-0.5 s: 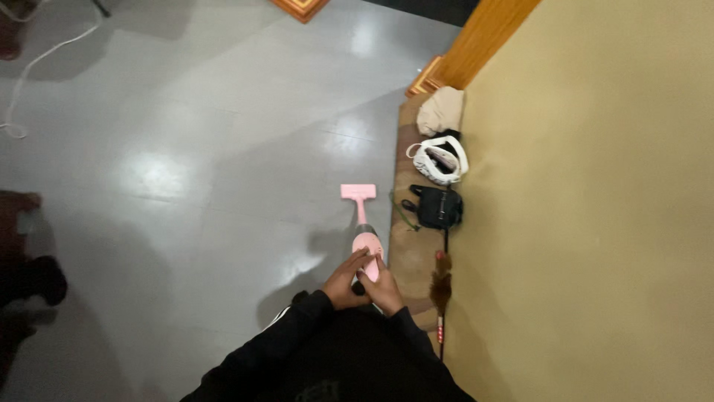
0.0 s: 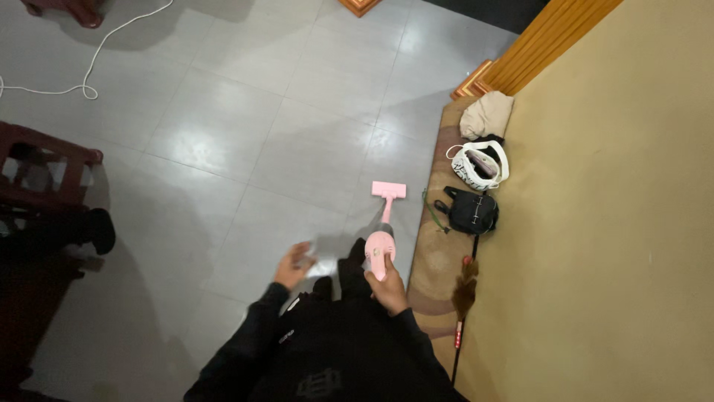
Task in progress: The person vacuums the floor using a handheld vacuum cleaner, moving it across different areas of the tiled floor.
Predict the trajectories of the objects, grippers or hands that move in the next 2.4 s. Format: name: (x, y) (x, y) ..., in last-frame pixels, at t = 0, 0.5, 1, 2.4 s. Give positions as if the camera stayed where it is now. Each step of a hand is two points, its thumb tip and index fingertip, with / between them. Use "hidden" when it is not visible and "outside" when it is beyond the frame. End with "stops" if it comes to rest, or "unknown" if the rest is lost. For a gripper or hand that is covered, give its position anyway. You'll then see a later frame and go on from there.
pink handheld vacuum cleaner: (382, 238) (401, 208) (420, 169) (391, 249)
left hand: (318, 260)/(308, 243) (394, 267)/(387, 219) (433, 221)/(435, 184) (394, 316)/(401, 274)
right hand: (367, 273)/(389, 252) (392, 246)/(408, 225) (421, 198)/(419, 191) (386, 287)/(401, 268)

